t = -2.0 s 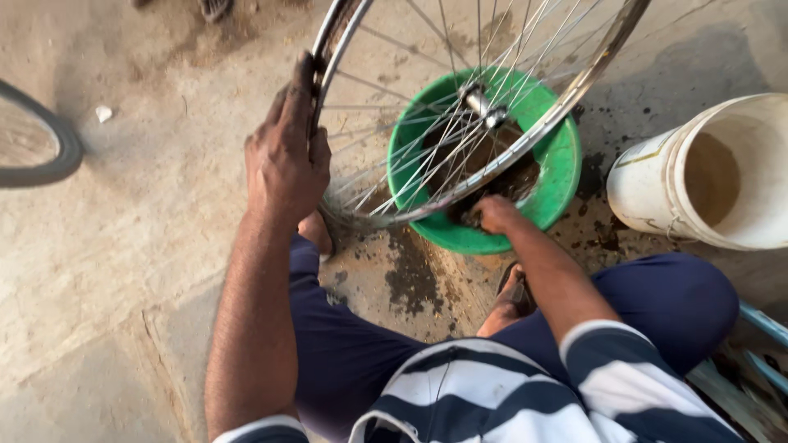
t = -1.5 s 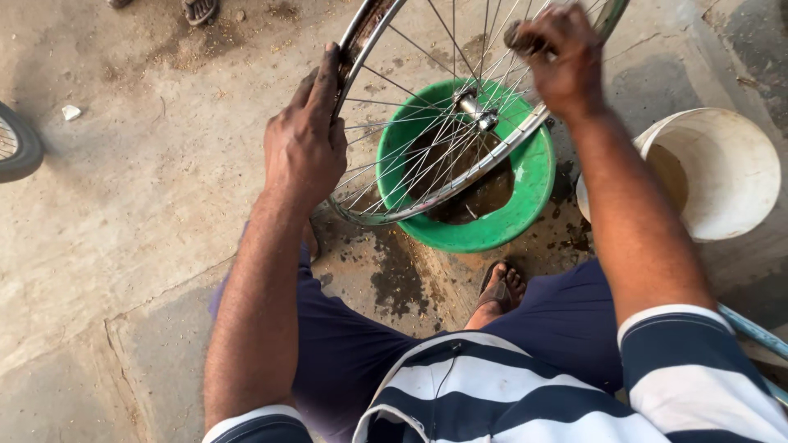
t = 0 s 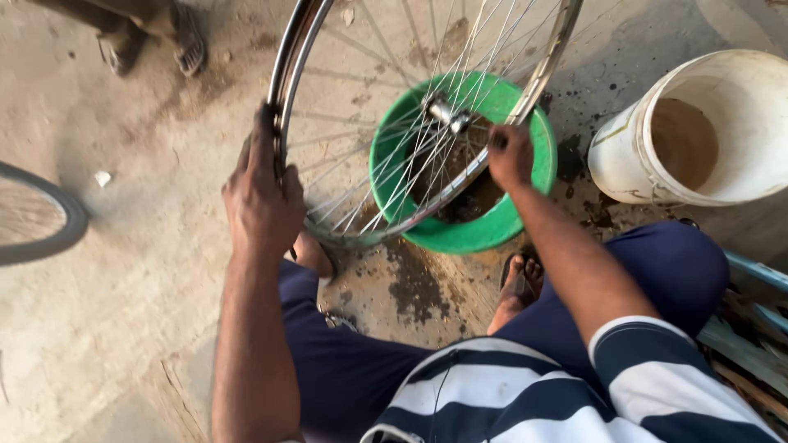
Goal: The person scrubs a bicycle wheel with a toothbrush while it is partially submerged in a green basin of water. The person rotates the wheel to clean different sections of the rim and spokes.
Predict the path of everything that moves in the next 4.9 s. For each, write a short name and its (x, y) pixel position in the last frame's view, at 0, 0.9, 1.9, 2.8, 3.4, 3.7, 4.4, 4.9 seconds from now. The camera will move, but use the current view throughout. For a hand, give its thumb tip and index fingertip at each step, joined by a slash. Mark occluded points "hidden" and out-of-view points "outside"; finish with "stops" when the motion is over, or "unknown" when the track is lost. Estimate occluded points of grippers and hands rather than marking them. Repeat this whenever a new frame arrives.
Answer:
silver spoked bicycle wheel without tire: (448, 114) (439, 122) (430, 107) (403, 111) (396, 121) (386, 113) (356, 89) (376, 131)
dark scrubbing pad: (497, 139) (454, 203) (429, 191) (458, 206) (420, 110) (480, 112) (470, 204) (470, 204)
left hand: (285, 167)/(256, 102) (314, 163)/(301, 149) (293, 182)/(270, 123) (276, 149)/(262, 117) (291, 143)/(288, 145) unknown
right hand: (492, 146)/(495, 138) (470, 202)/(452, 191) (429, 192)/(429, 181) (471, 204)/(454, 199) (447, 95)/(414, 122) (485, 116)/(483, 116) (486, 172)/(480, 164) (482, 182)/(483, 179)

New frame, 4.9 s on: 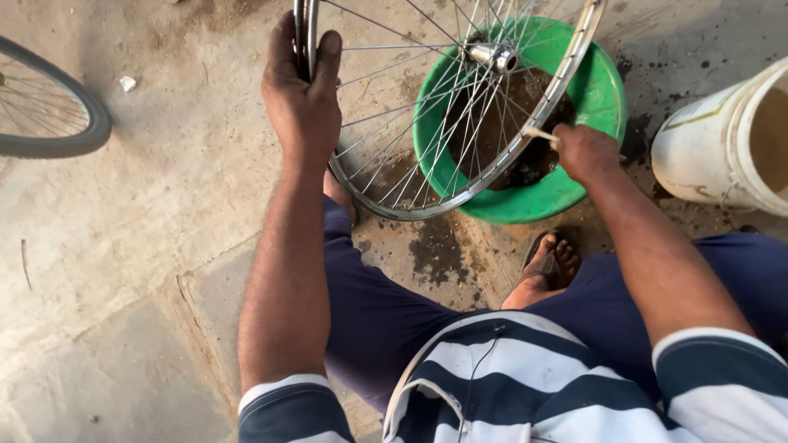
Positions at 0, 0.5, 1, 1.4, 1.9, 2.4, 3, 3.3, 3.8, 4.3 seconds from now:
silver spoked bicycle wheel without tire: (490, 54) (492, 54) (486, 54) (493, 45) (497, 34) (498, 36) (503, 52) (502, 49) (502, 57) (494, 60)
white and orange toothbrush: (545, 137) (488, 109) (495, 107) (542, 39) (539, 39) (577, 88) (507, 95) (499, 78) (498, 117) (503, 109)
left hand: (334, 32)/(299, 8) (333, 26)/(298, 4) (330, 28)/(296, 9) (328, 30)/(289, 12) (324, 27)/(289, 8) (319, 28)/(285, 15) (322, 40)/(289, 32) (326, 39)/(293, 32) (326, 45)/(297, 38) (321, 47)/(295, 42)
right hand: (556, 143)/(557, 140) (485, 102)/(491, 106) (498, 113)/(499, 118) (545, 56)/(541, 49) (540, 57)/(540, 55) (569, 114)/(574, 108) (515, 115)/(515, 113) (504, 109)/(505, 106) stops

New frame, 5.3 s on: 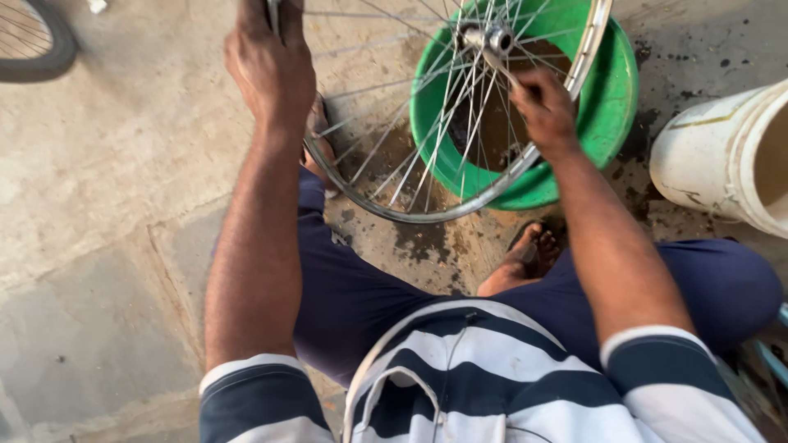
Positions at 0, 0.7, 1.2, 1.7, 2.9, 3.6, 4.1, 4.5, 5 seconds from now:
silver spoked bicycle wheel without tire: (485, 37) (456, 81) (517, 78) (516, 83) (521, 88) (518, 89) (528, 94) (551, 115) (529, 100)
white and orange toothbrush: (510, 76) (624, 132) (595, 141) (608, 118) (541, 114) (543, 121) (623, 112) (556, 187) (528, 171)
left hand: outside (292, 95)/(294, 107) (380, 144)/(378, 148) (481, 147)/(439, 103) (463, 145)/(470, 103) (463, 158)/(472, 110) (517, 159)/(481, 129) (508, 147)/(497, 107) (497, 134)/(475, 99)
right hand: (516, 88)/(515, 86) (627, 150)/(639, 137) (617, 144)/(604, 137) (628, 125)/(625, 117) (563, 126)/(560, 116) (564, 132)/(561, 125) (633, 122)/(632, 113) (569, 202)/(561, 188) (544, 184)/(541, 175)

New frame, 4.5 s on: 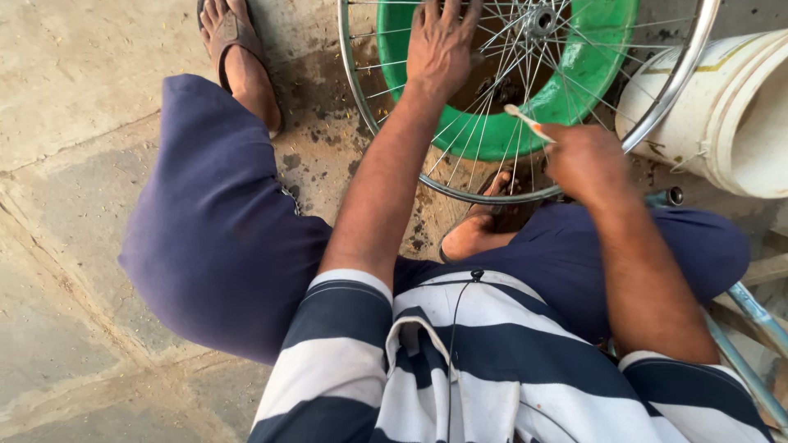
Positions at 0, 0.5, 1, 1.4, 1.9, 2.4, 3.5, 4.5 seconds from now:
silver spoked bicycle wheel without tire: (539, 21) outside outside outside outside outside outside outside
white and orange toothbrush: (537, 127) (497, 92) (506, 64) (504, 32) (509, 62) (503, 43) (525, 54) (503, 24)
left hand: (479, 58)/outside (470, 40)/outside (468, 52)/outside (471, 54)/outside (470, 55)/outside (472, 53)/outside (450, 32)/(436, 30) (456, 47)/(440, 55)
right hand: (549, 147)/(542, 128) (514, 111)/(510, 99) (507, 79)/(515, 51) (511, 83)/(509, 56) (508, 85)/(511, 54) (512, 84)/(512, 57) (522, 79)/(530, 58) (506, 60)/(506, 33)

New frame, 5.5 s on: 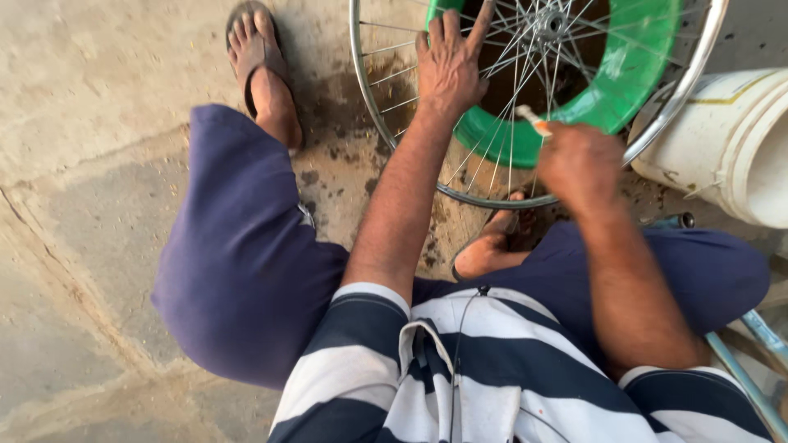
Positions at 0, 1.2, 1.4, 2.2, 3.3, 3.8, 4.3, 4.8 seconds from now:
silver spoked bicycle wheel without tire: (549, 23) (546, 29) (547, 23) (548, 26) (542, 55) (539, 55) (541, 39) (528, 50)
white and orange toothbrush: (540, 126) (526, 86) (523, 90) (529, 75) (534, 103) (526, 107) (544, 99) (606, 116)
left hand: (477, 78)/outside (484, 89)/(484, 23) (483, 88)/(480, 21) (489, 96)/(481, 29) (474, 40)/(473, 41) (457, 19)/(458, 19) (383, 3)/outside (339, 46)/(336, 58)
right hand: (553, 141)/(550, 126) (528, 104)/(529, 86) (529, 105)/(532, 89) (532, 106)/(535, 93) (539, 127)/(540, 115) (534, 121)/(535, 112) (540, 119)/(540, 112) (614, 138)/(611, 132)

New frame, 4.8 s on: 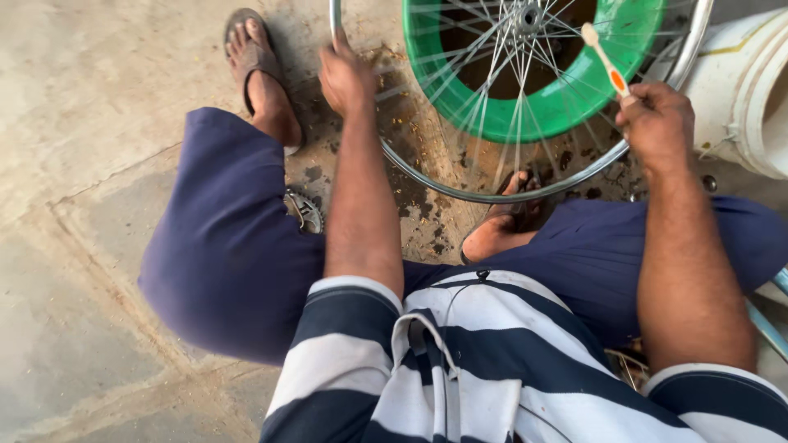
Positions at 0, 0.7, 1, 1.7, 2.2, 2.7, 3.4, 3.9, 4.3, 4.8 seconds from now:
silver spoked bicycle wheel without tire: (526, 18) (529, 13) outside outside outside outside outside outside outside (475, 5)
white and orange toothbrush: (613, 74) (561, 95) (545, 81) (502, 59) (498, 29) (498, 49) (589, 79) (655, 59) (718, 26) (672, 24)
left hand: (338, 38)/(339, 51) (376, 69)/(345, 75) (429, 54)/(402, 24) (423, 69)/(372, 24) (430, 90)/(430, 56) (431, 103)/(430, 84) outside outside/(301, 10) outside outside/(292, 3)
right hand: (623, 96)/(621, 91) (579, 107)/(575, 92) (554, 95)/(553, 80) (505, 85)/(505, 68) (510, 57)/(508, 38) (509, 66)/(508, 49) (597, 93)/(604, 86) (646, 65)/(633, 62) (725, 34)/(696, 28) (651, 42)/(652, 42)

